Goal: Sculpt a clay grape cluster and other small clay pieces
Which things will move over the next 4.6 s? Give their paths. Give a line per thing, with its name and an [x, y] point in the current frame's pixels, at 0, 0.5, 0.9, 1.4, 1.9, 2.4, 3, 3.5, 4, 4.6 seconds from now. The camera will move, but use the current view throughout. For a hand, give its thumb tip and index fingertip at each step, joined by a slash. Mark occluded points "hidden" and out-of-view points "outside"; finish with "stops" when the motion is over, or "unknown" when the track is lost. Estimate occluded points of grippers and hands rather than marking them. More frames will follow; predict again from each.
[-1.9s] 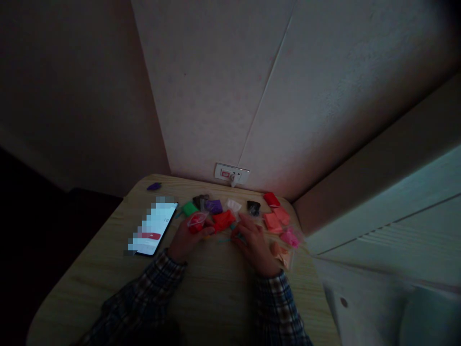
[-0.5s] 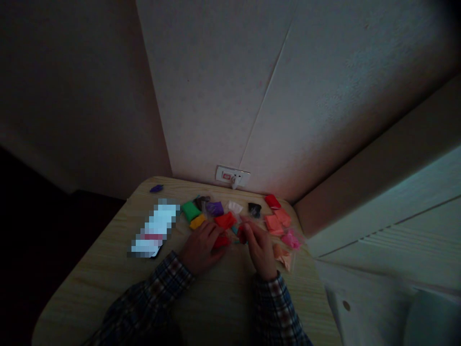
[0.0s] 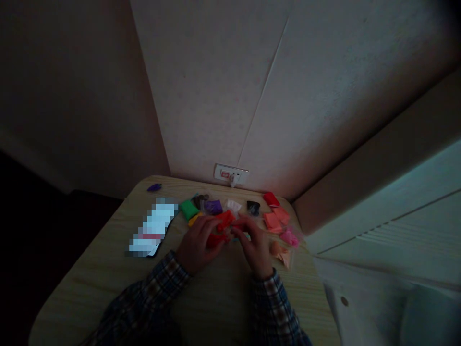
left hand: [221, 239]/[223, 223] [225, 241]/[224, 225] [219, 236]/[223, 232] [216, 234]/[220, 236] [215, 229]/[214, 228] [216, 231]/[212, 229] [217, 230]/[216, 227] [216, 229]/[214, 229] [219, 233]/[218, 231] [220, 234]/[220, 230]
right hand: [234, 227]/[233, 230] [230, 229]/[231, 231] [222, 232]/[222, 238] [227, 230]/[223, 240] [233, 227]/[225, 238] [233, 225]/[227, 238] [220, 238]/[217, 220] [218, 237]/[221, 233] [217, 238]/[219, 240] [221, 235]/[219, 239]

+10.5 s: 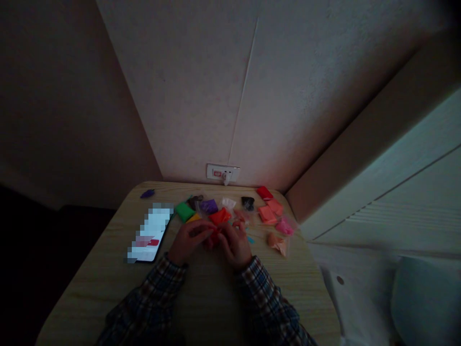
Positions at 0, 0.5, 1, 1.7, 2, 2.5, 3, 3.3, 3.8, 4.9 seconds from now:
left hand: [215, 231]/[216, 229] [214, 232]/[212, 223] [214, 230]/[211, 221] [211, 228]/[208, 221] [212, 228]/[210, 226] [212, 232]/[210, 230] [212, 230]/[212, 229] [212, 231]/[214, 224] [212, 232]/[213, 229] [214, 235]/[217, 229]
right hand: [219, 234]/[215, 230] [225, 233]/[217, 226] [235, 233]/[227, 238] [236, 234]/[231, 244] [225, 237]/[218, 239] [214, 239]/[211, 238] [216, 234]/[215, 236] stops

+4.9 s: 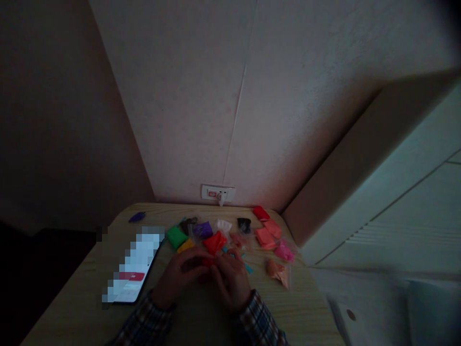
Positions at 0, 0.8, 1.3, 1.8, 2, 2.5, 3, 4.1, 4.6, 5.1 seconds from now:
red clay in a clear bag: [206, 276] [206, 276] [206, 276] [206, 276] [206, 276] [206, 276] [206, 276] [210, 265] stops
small red clay piece: [210, 261] [208, 264] [209, 263] [211, 261] [211, 261] [208, 259] [196, 261] [194, 257] [192, 261] [192, 262]
left hand: [208, 268]/[212, 260] [209, 270]/[214, 260] [208, 267]/[211, 260] [206, 265]/[208, 260] [207, 265]/[209, 259] [206, 258]/[212, 259] [200, 253]/[199, 252] [199, 256]/[194, 251] [196, 255]/[190, 256] [194, 252]/[195, 253]
right hand: [214, 267]/[209, 273] [214, 266]/[209, 274] [213, 265]/[208, 273] [216, 264]/[210, 271] [215, 264]/[210, 271] [210, 266]/[210, 272] [214, 263]/[214, 265] [210, 271]/[204, 259] [211, 269]/[208, 253] [218, 259]/[211, 248]

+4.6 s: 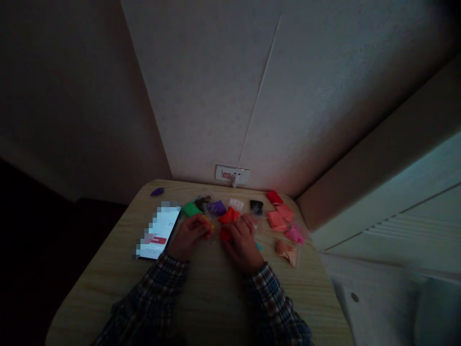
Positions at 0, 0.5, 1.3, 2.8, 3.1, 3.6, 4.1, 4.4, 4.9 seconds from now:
small red clay piece: [208, 232] [208, 232] [209, 230] [219, 233] [216, 234] [219, 243] [218, 242] [217, 246] [220, 250]
left hand: [212, 226]/[206, 227] [210, 224]/[210, 225] [212, 223]/[215, 228] [219, 232]/[218, 231] [219, 233]/[215, 231] [222, 245]/[219, 244] [221, 243]/[221, 242] [218, 249]/[221, 243] [224, 237]/[225, 233]
right hand: [224, 240]/[221, 227] [231, 233]/[225, 223] [240, 229]/[233, 223] [245, 231]/[234, 228] [248, 228]/[239, 224] [239, 232]/[239, 229] [249, 228]/[247, 230] [252, 229]/[250, 230] [250, 241]/[246, 237]

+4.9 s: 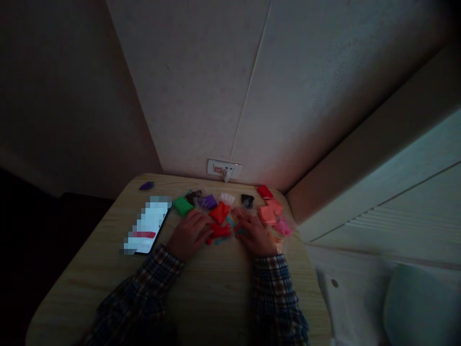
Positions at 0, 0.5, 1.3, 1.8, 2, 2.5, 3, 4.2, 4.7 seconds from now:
red clay in a clear bag: [220, 232] [220, 228] [204, 219] [207, 223] [208, 225] [208, 233] [205, 227] [202, 234] [197, 237]
thin teal sculpting tool: [225, 238] [227, 232] [230, 221] [226, 223] [222, 225] [219, 232] [222, 228] [222, 227] [216, 232]
left hand: [213, 231]/[215, 226] [218, 235]/[223, 223] [204, 220]/[205, 219] [207, 220]/[210, 224] [209, 222]/[212, 224] [207, 228]/[213, 233] [204, 222]/[210, 223] [207, 227]/[208, 229] [204, 222]/[203, 229]
right hand: [240, 234]/[236, 230] [238, 235]/[232, 232] [236, 221]/[235, 225] [229, 223]/[228, 226] [226, 224]/[224, 229] [221, 229]/[220, 240] [229, 226]/[226, 232] [228, 226]/[228, 231] [221, 232]/[221, 237]

